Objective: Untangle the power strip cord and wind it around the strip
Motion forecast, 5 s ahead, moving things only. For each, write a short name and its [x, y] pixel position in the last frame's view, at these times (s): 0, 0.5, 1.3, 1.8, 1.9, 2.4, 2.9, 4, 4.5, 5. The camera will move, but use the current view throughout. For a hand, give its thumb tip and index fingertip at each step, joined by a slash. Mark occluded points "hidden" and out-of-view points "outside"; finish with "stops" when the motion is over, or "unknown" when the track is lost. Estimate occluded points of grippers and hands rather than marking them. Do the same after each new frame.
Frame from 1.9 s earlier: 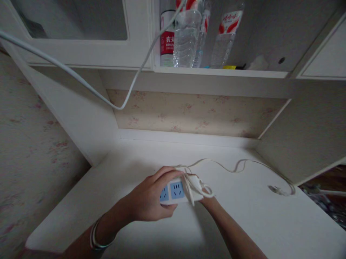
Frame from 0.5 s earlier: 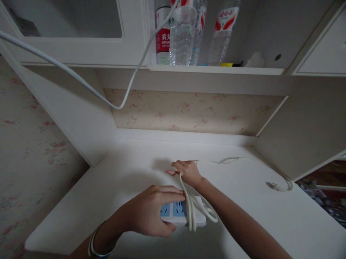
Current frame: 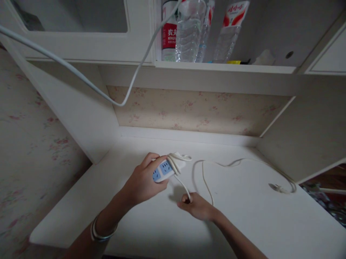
white power strip with blue sockets and cord: [167, 168] [174, 184] [186, 204] [172, 170] [174, 175] [186, 205] [182, 187] [186, 196] [191, 209] [178, 168]
left hand: [164, 179]/[169, 159] [165, 191]/[177, 178] [179, 218]/[186, 205] [168, 178]/[173, 172] [170, 184]/[176, 178] [180, 218]/[185, 211] [172, 195]/[179, 182] [178, 203]/[184, 189] [183, 216]/[191, 197] [173, 176]/[175, 163]
right hand: [179, 202]/[186, 210] [190, 180]/[202, 185] [181, 171]/[183, 185] [187, 191]/[193, 199] [189, 184]/[195, 193] [178, 171]/[187, 180] [184, 176]/[186, 184] [181, 174]/[190, 184] [182, 168]/[186, 185] [182, 190]/[183, 203]

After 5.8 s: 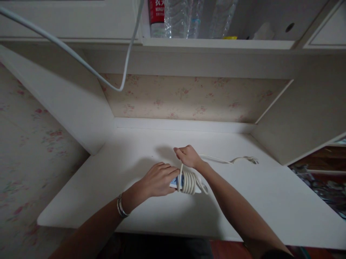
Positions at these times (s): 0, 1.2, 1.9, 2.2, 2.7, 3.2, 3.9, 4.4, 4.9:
white power strip with blue sockets and cord: [179, 181] [176, 161] [174, 162] [182, 180] [188, 191] [179, 165] [168, 157] [171, 162] [186, 189]
left hand: [174, 187]/[178, 177] [175, 171]/[174, 153] [166, 169]/[173, 159] [173, 183]/[182, 177] [180, 197]/[186, 192] [177, 177]/[180, 170] [165, 164]/[168, 152] [166, 168]/[171, 159] [178, 194]/[186, 184]
right hand: [175, 149]/[179, 161] [178, 161]/[180, 170] [178, 167]/[183, 172] [177, 154]/[183, 162] [181, 149]/[187, 161] [182, 162]/[183, 169] [182, 164]/[188, 171] [181, 158]/[186, 161] [176, 150]/[183, 158]

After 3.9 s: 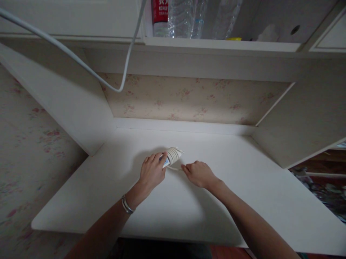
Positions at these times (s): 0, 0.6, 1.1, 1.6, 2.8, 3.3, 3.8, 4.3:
white power strip with blue sockets and cord: [168, 158] [172, 164] [186, 192] [178, 169] [188, 176] [190, 178] [195, 184] [229, 164]
left hand: [165, 166]/[168, 153] [166, 170]/[172, 160] [179, 198]/[187, 187] [173, 179]/[173, 161] [182, 192]/[187, 176] [187, 199]/[185, 176] [194, 217]/[205, 197] [186, 202]/[190, 187]
right hand: [183, 166]/[189, 173] [181, 160]/[187, 163] [177, 152]/[184, 160] [184, 174]/[184, 178] [192, 178]/[194, 174] [198, 178]/[198, 170] [196, 180]/[201, 173] [224, 158]/[233, 153]

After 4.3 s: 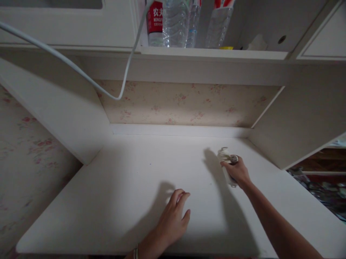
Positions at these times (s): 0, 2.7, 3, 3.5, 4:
white power strip with blue sockets and cord: [228, 168] hidden [235, 162] stops
left hand: [187, 212]/[191, 195] [177, 202]/[183, 197] [176, 191]/[180, 191] [173, 191]/[178, 190] [172, 191]/[177, 191]

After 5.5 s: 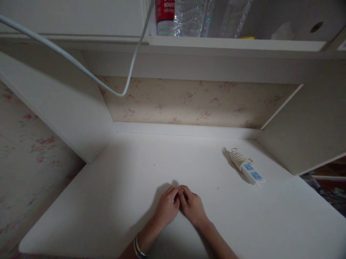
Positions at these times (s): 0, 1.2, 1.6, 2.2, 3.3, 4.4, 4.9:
white power strip with blue sockets and cord: [247, 168] [245, 162] [227, 163] [182, 166] [182, 186] [139, 189] [175, 183]
left hand: [177, 195]/[183, 195] [180, 195]/[184, 197] [213, 202]/[212, 191] [193, 194]/[189, 171] [183, 188]/[185, 184] [138, 188]/[143, 188] [172, 182]/[178, 182]
right hand: [180, 192]/[177, 191] [239, 164]/[245, 152] unknown

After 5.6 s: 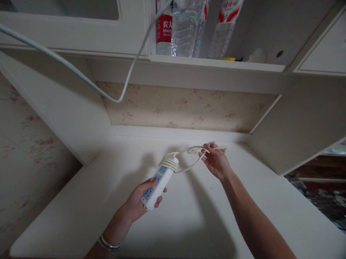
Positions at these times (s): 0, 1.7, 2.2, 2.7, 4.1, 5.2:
white power strip with blue sockets and cord: [160, 181] [96, 166] [102, 169] [101, 169] [103, 165] [101, 169]
left hand: [158, 182]/[163, 184] [95, 170]/[97, 165] [105, 169]/[102, 170] [103, 169]/[100, 172] [116, 163]/[113, 158] [165, 167]/[164, 168]
right hand: [208, 146]/[212, 147] [289, 156]/[305, 154] [243, 154]/[249, 154] [241, 160]/[246, 161] [250, 175]/[251, 175] [252, 180]/[251, 185]

